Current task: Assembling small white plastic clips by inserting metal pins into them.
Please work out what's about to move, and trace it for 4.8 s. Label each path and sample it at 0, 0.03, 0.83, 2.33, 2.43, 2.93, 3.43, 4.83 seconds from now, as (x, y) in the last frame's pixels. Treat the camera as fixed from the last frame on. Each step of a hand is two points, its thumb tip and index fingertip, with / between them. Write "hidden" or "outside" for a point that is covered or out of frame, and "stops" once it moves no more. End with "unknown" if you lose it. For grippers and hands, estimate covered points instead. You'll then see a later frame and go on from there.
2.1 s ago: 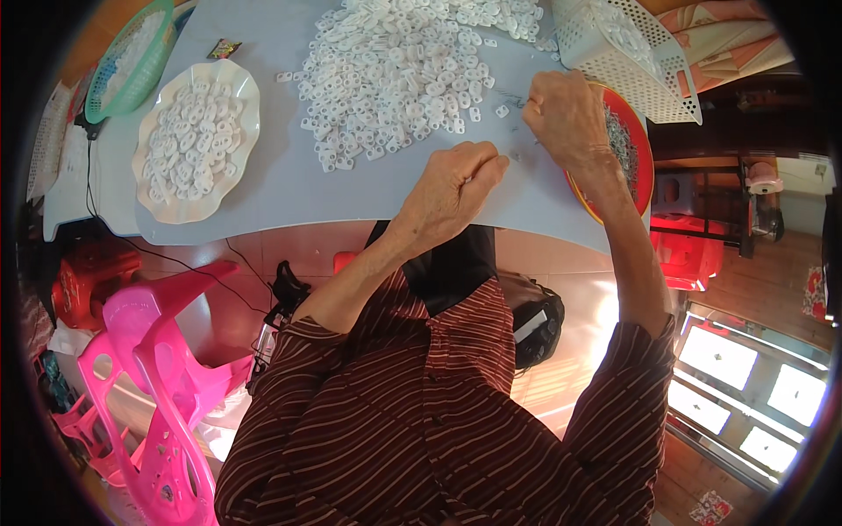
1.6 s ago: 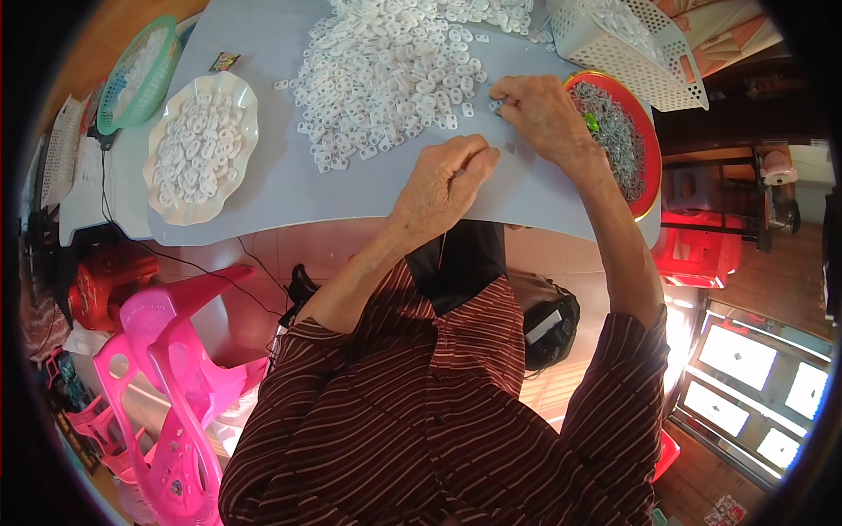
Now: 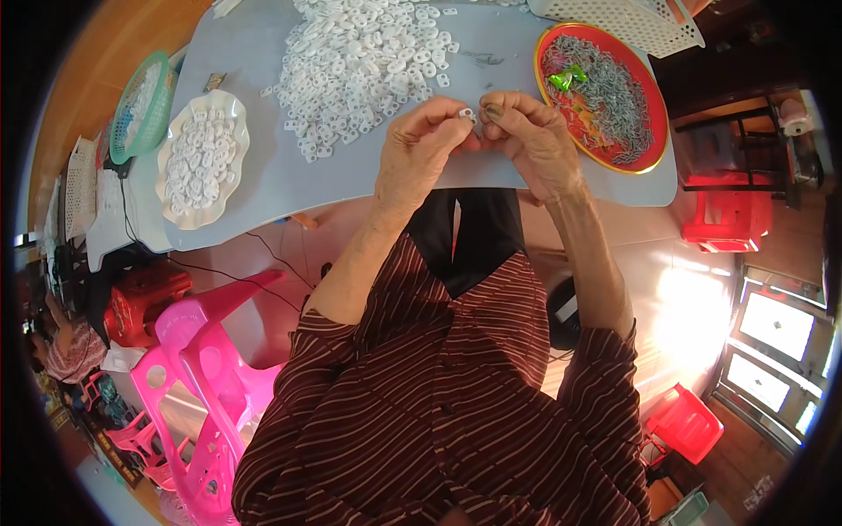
small white plastic clip piece: (466, 114) (466, 114) (479, 112) (480, 119) (483, 118) (485, 117) (486, 122) (501, 107)
left hand: (464, 118)/(474, 122) (464, 119)/(474, 122) (471, 112)/(481, 122) (478, 124)/(487, 130) (478, 124)/(487, 129) (476, 126)/(480, 125) (438, 60)/(439, 52) (472, 107)/(477, 94)
right hand: (497, 109)/(484, 104) (498, 109)/(485, 104) (499, 106)/(500, 88) (497, 111)/(489, 117) (495, 111)/(487, 119) (490, 117)/(488, 114) (493, 115)/(485, 110) (506, 110)/(496, 101)

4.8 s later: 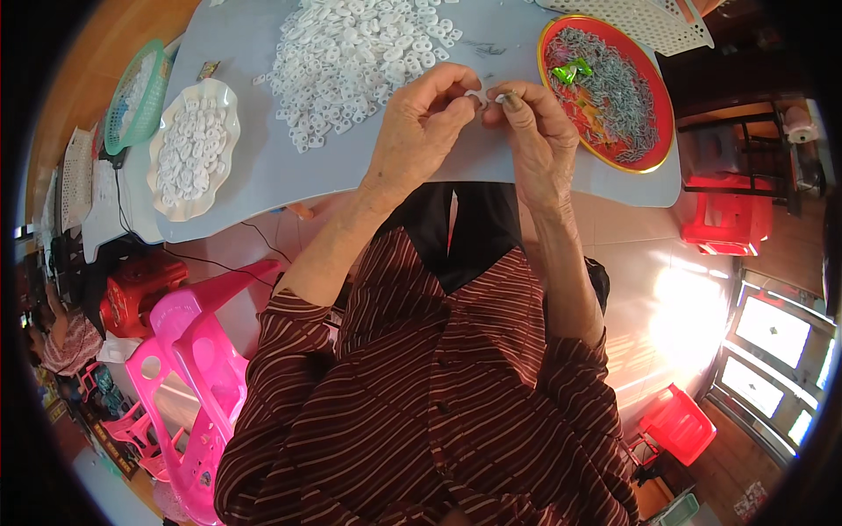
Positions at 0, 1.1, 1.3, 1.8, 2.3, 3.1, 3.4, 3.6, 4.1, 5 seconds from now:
small white plastic clip piece: (500, 99) (478, 105) (479, 108) (481, 108) (478, 111) (479, 113) (484, 113) (486, 113) hidden hidden
white plastic clip cover with holes: (474, 95) (477, 89) (480, 92) (486, 97) (480, 106) (479, 111) (484, 112) (486, 112) hidden hidden
left hand: (470, 99)/(475, 85) (469, 86)/(472, 88) (471, 90)/(470, 97) (478, 100)/(471, 112) (466, 96)/(459, 113) (463, 103)/(451, 114) (466, 107)/(460, 113) (470, 106)/(460, 111) (457, 101)/(456, 131) (447, 97)/(453, 139)
right hand: (505, 102)/(495, 93) (487, 111)/(489, 93) (487, 110)/(492, 89) (487, 109)/(487, 85) (466, 126)/(477, 91) (468, 125)/(480, 103) (473, 121)/(484, 105) (475, 118)/(485, 103) outside (480, 26)/(475, 25)

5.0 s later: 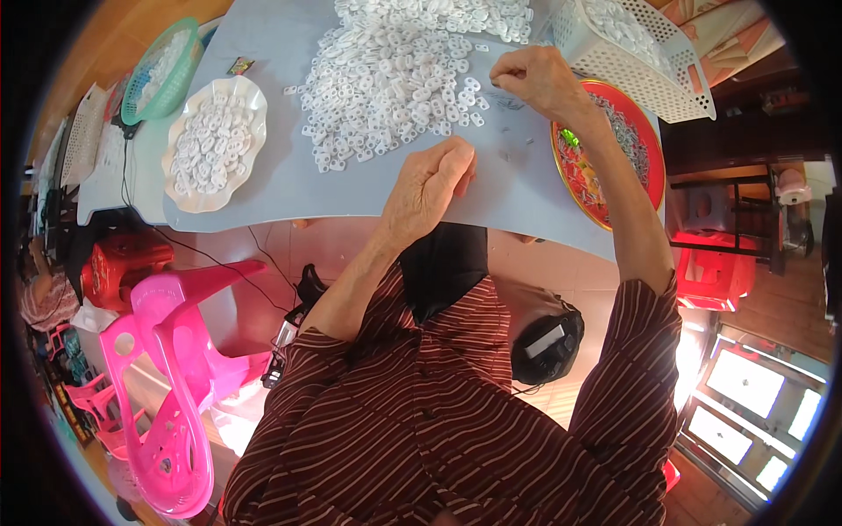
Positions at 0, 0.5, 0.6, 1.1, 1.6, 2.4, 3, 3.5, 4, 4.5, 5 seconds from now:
small white plastic clip piece: hidden hidden hidden hidden hidden (481, 136) (480, 142) (480, 144) (482, 151) (486, 156) (488, 158)
left hand: (465, 146)/(462, 184) (471, 151)/(467, 183) (470, 149)/(468, 182) (472, 150)/(466, 181) (473, 150)/(467, 175) (473, 146)/(479, 140) (475, 152)/(476, 150) (474, 146)/(478, 148) (478, 149)/(478, 157) (485, 152)/(481, 162) (484, 155)/(481, 162)
right hand: (502, 77)/(498, 76) (498, 83)/(502, 81) (502, 82)/(504, 79) (496, 102)/(489, 88) (497, 116)/(502, 108) (495, 136)/(486, 129) (494, 142)/(489, 135) (499, 142)/(501, 123) stops

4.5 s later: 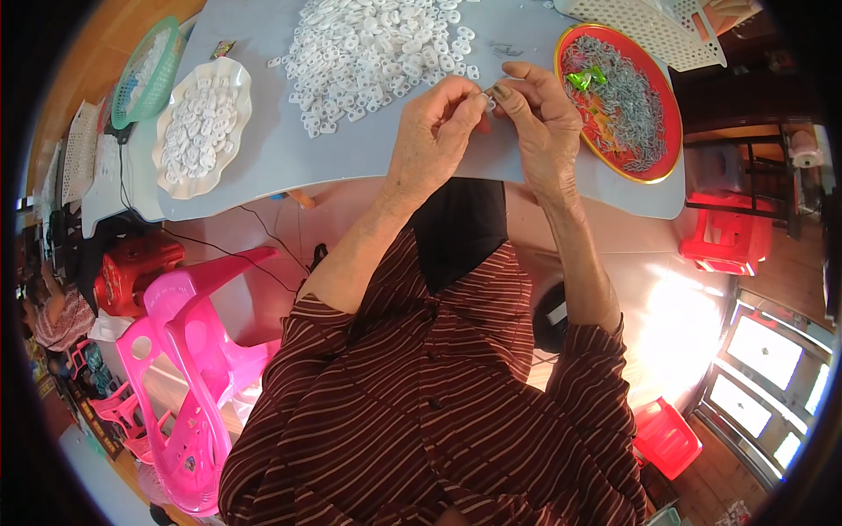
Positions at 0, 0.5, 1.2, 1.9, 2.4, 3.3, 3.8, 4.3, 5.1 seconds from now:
left hand: (486, 98)/(484, 111) (485, 102)/(484, 112) (483, 104)/(481, 112) (481, 102)/(480, 112) (483, 103)/(481, 113) (484, 108)/(482, 116) (485, 110)/(485, 120) (478, 105)/(481, 110) (462, 53)/(468, 42)

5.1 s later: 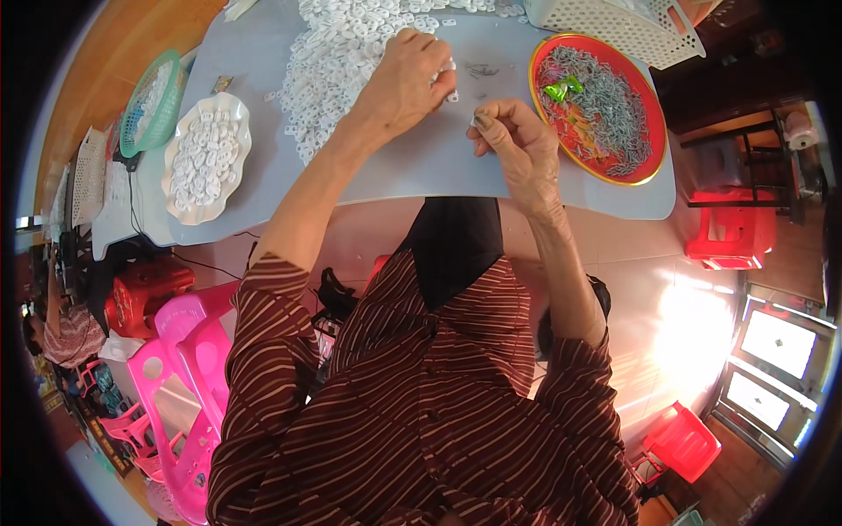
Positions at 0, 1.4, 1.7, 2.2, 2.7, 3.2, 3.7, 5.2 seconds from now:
small white plastic clip piece: (475, 122) (493, 116) (480, 119) (471, 120) (471, 125) (469, 125) (473, 129) hidden
white plastic clip cover with holes: hidden (479, 117) (464, 99) (467, 100) (475, 112) (470, 120) (473, 128) hidden
left hand: (443, 77)/(447, 66) (469, 118)/(467, 116) (455, 97)/(466, 112) (457, 98)/(462, 110) (465, 109)/(458, 128) (454, 115)/(454, 122) (456, 124)/(446, 132) (453, 120)/(443, 150)
right hand: (481, 119)/(478, 119) (503, 113)/(496, 109) (491, 117)/(486, 109) (477, 125)/(482, 99) (480, 124)/(481, 98) (464, 135)/(468, 105) (464, 138)/(470, 119) (458, 69)/(448, 61)

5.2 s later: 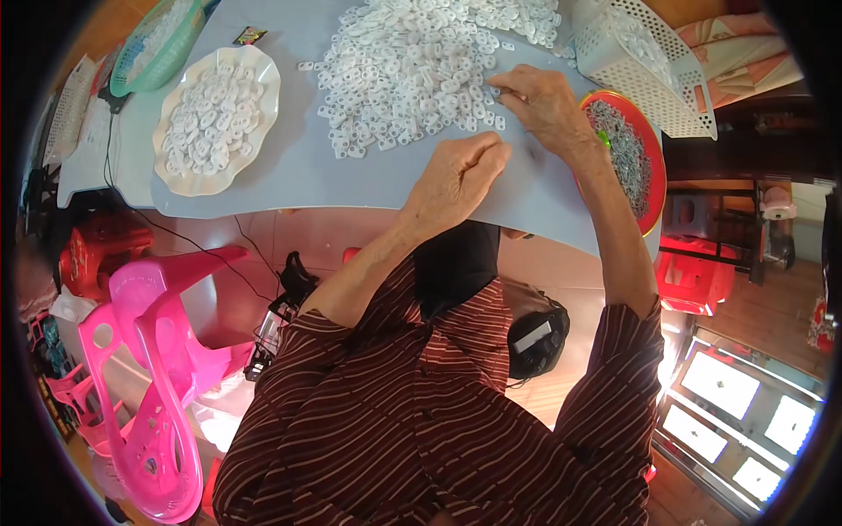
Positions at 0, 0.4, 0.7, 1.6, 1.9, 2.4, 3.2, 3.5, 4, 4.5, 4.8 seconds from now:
small white plastic clip piece: hidden hidden hidden (488, 116) (492, 127) (480, 129) (488, 138) (490, 137) (496, 143) (488, 136) (494, 143)
small metal pin: hidden hidden hidden hidden hidden hidden hidden hidden hidden (511, 109) (505, 146)
right hand: (506, 95)/(498, 84) (507, 88)/(498, 78) (506, 83)/(506, 75) (514, 110)/(501, 113) (504, 124)/(497, 128) (550, 132)/(551, 128) (543, 120)/(544, 118) (543, 114)/(544, 108) (533, 103)/(539, 104) (518, 109)/(515, 95) (511, 150)/(506, 145)

